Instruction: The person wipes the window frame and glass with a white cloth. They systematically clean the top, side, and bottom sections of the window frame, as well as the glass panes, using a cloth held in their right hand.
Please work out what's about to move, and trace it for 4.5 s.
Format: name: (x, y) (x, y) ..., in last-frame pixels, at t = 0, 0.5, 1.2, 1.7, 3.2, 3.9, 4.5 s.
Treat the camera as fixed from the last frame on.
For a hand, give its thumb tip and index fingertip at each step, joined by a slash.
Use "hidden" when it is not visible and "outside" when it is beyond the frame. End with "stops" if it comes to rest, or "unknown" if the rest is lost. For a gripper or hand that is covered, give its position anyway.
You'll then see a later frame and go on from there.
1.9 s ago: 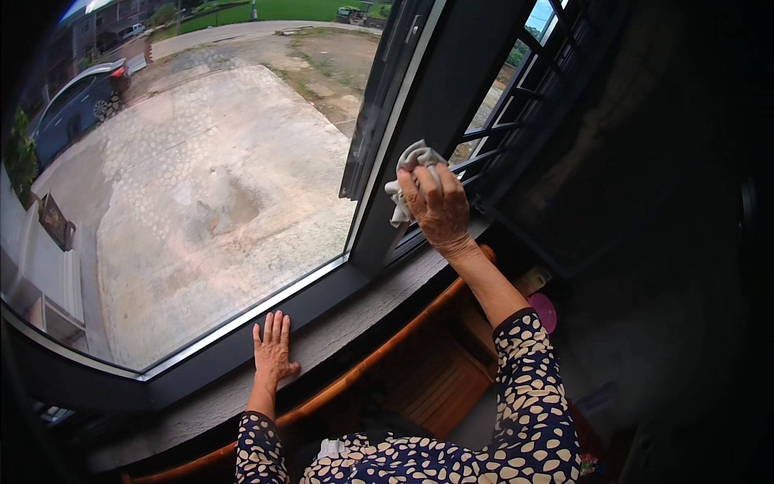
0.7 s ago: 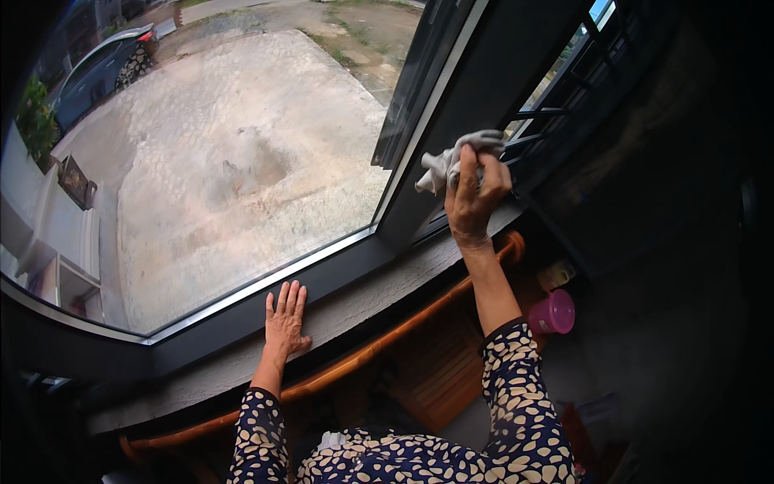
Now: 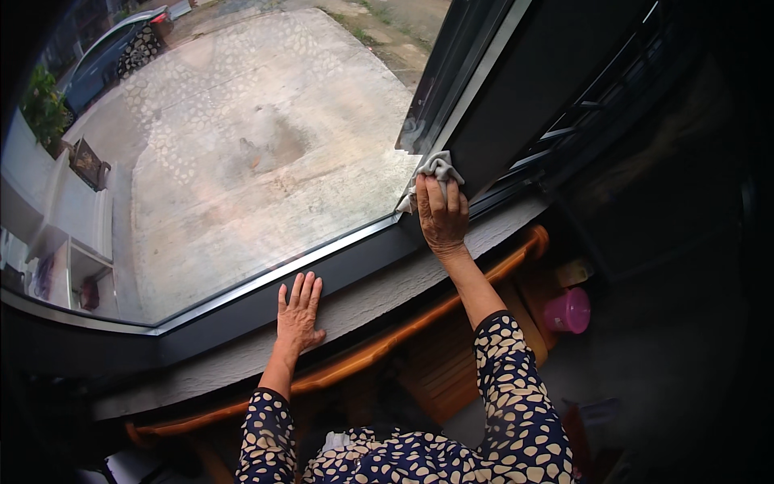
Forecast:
white cloth: (432, 177) (393, 230) (481, 174) (415, 241) (445, 216) (458, 209) (456, 213)
right hand: (423, 190)/(420, 177) (395, 240)/(392, 223) (467, 178)/(516, 168) (409, 246)/(436, 236) (446, 222)/(446, 210) (448, 222)/(456, 206) (448, 221)/(455, 208)

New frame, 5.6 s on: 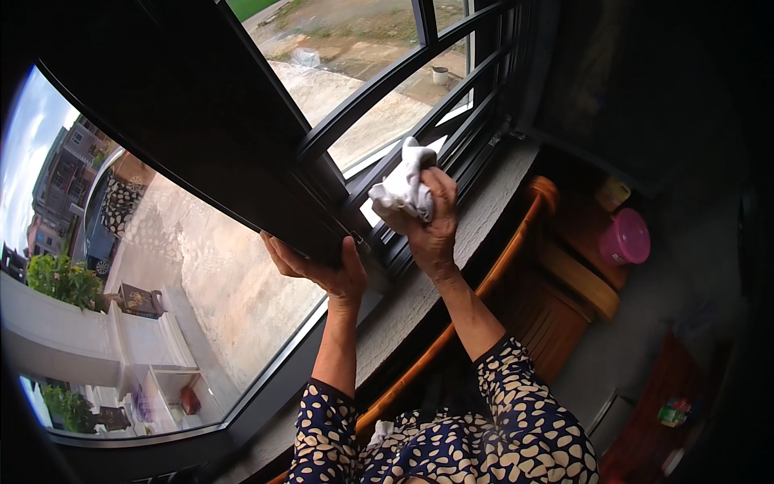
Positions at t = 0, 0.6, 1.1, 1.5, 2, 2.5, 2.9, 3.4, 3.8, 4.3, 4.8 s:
white cloth: (406, 184) (374, 207) (385, 230) (399, 259) (389, 273) (381, 281) (388, 284) (391, 285) (409, 265) (406, 274) (405, 236)
right hand: (397, 203)/(414, 173) (383, 196)/(378, 192) (385, 234)/(386, 205) (401, 260)/(396, 236) (386, 280)/(381, 257) (386, 280)/(379, 251) (388, 282)/(387, 255) (392, 283)/(390, 256) (406, 270)/(414, 252) (409, 275)/(411, 264) (411, 247)/(422, 226)

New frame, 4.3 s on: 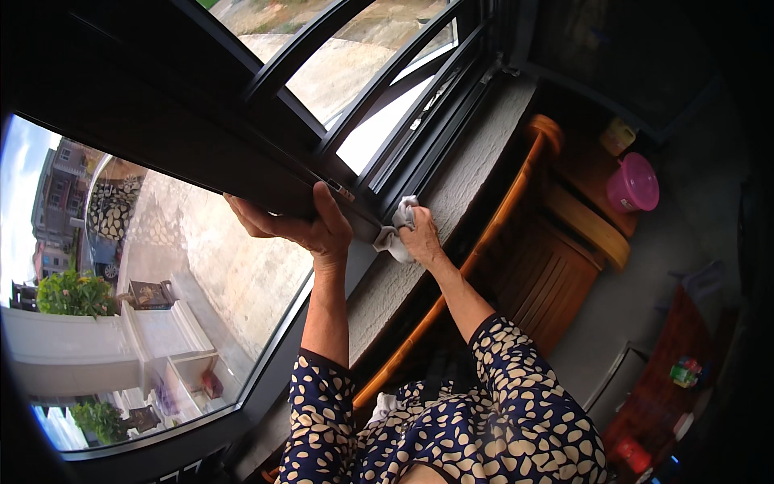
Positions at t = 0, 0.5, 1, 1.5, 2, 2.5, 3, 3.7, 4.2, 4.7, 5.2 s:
white cloth: (398, 229) (391, 188) (384, 204) (416, 158) (388, 191) (434, 128) (423, 147) (413, 141) (374, 196) (408, 150) (439, 100)
left hand: (326, 184)/(233, 202) (322, 187)/(230, 206) (316, 191)/(225, 213) (305, 199)/(222, 222) (297, 204)/(228, 227) (289, 218)/(226, 238) (292, 217)/(228, 239) (301, 207)/(231, 229) (304, 201)/(230, 223) (299, 208)/(234, 227) (281, 234)/(227, 254)
right hand: (401, 229)/(403, 217) (399, 199)/(408, 176) (385, 223)/(375, 212) (408, 165)/(411, 158) (391, 205)/(386, 194) (436, 142)/(431, 130) (422, 157)/(418, 151) (409, 152)/(403, 151) (387, 201)/(386, 198) (405, 161)/(399, 158) (443, 105)/(440, 94)

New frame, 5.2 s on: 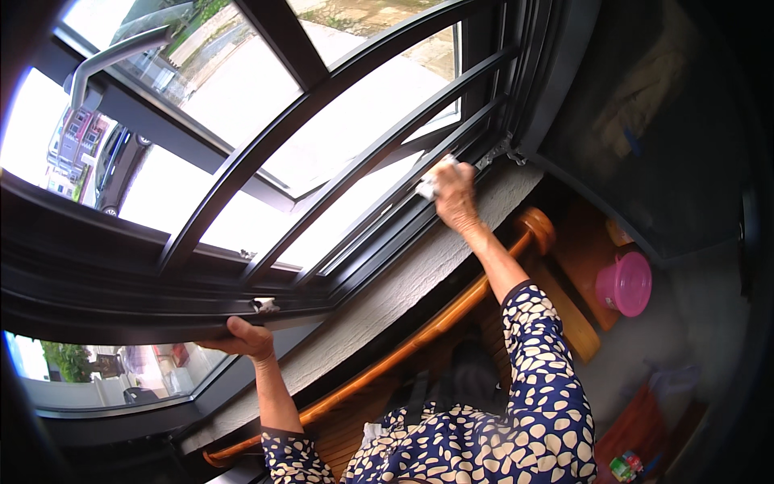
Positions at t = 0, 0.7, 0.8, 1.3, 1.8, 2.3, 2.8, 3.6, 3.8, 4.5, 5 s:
white cloth: (435, 177) (435, 174) (429, 181) (385, 227) (452, 187) (434, 208) (442, 194) (358, 250) (330, 274) (337, 255) (427, 155)
right hand: (438, 182)/(438, 170) (440, 183)/(430, 175) (430, 191)/(420, 182) (387, 249)/(382, 234) (449, 203)/(448, 189) (439, 215)/(436, 200) (431, 209)/(439, 194) (359, 259)/(356, 253) (336, 275)/(331, 268) (339, 259)/(331, 252) (432, 172)/(418, 150)

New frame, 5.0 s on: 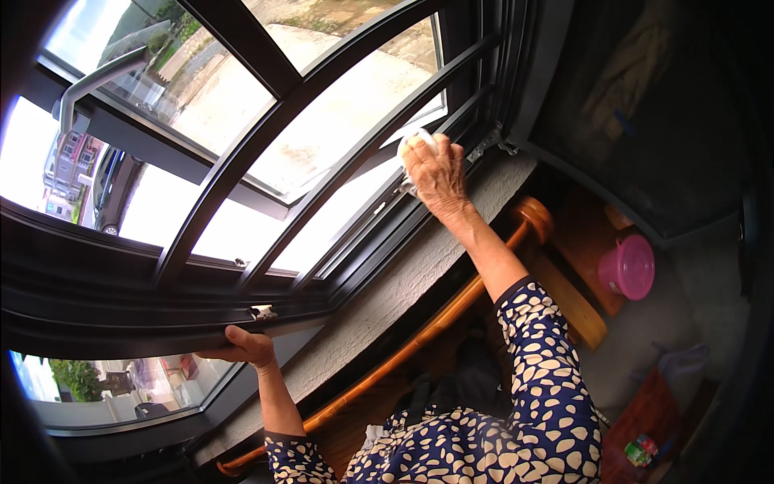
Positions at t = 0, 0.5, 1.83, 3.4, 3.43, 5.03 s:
white cloth: (412, 150) (350, 221) (387, 210) (396, 182) (398, 182) (411, 183)
left hand: (227, 325)/(187, 327) (228, 321)/(187, 326) (265, 339)/(219, 354) (339, 253)/(323, 258) (339, 252)/(324, 257) (333, 258)/(318, 257)
right hand: (419, 167)/(402, 146) (353, 225)/(353, 218) (364, 214)/(389, 200) (396, 161)/(406, 162) (395, 162)/(405, 162) (406, 151)/(427, 154)

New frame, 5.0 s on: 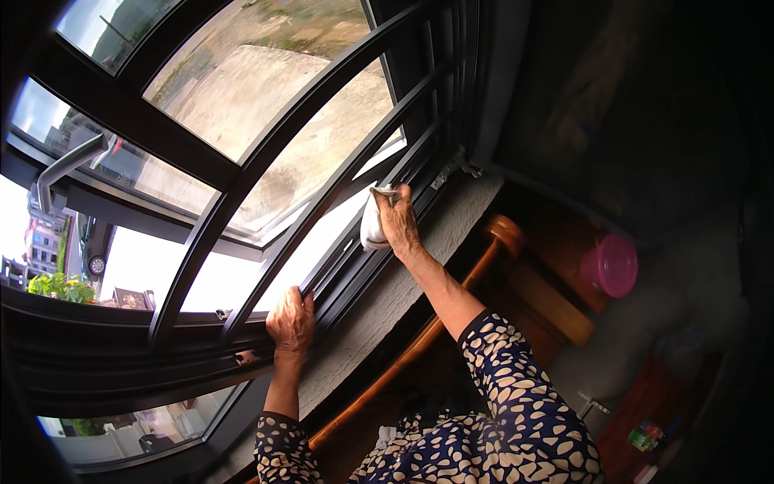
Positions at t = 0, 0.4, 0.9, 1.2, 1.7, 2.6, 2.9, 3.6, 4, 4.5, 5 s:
white cloth: (376, 219) (388, 154) (380, 180) (350, 211) (355, 206) (400, 153) (369, 191) (436, 131) (415, 150) (431, 135) (368, 227)
left hand: (310, 296)/(296, 296) (307, 297)/(294, 296) (307, 298)/(293, 298) (309, 296)/(295, 295) (313, 290)/(299, 295) (312, 294)/(297, 295) (344, 254)/(325, 250) (353, 241)/(334, 250) (355, 237)/(337, 245) (353, 239)/(335, 246) (354, 235)/(342, 237)
right hand: (368, 190)/(389, 188) (383, 180)/(382, 154) (366, 203)/(365, 178) (353, 227)/(344, 202) (356, 221)/(349, 209) (399, 165)/(397, 149) (373, 207)/(367, 186) (435, 128)/(442, 114) (411, 156)/(423, 130) (427, 135)/(437, 119) (380, 210)/(363, 216)

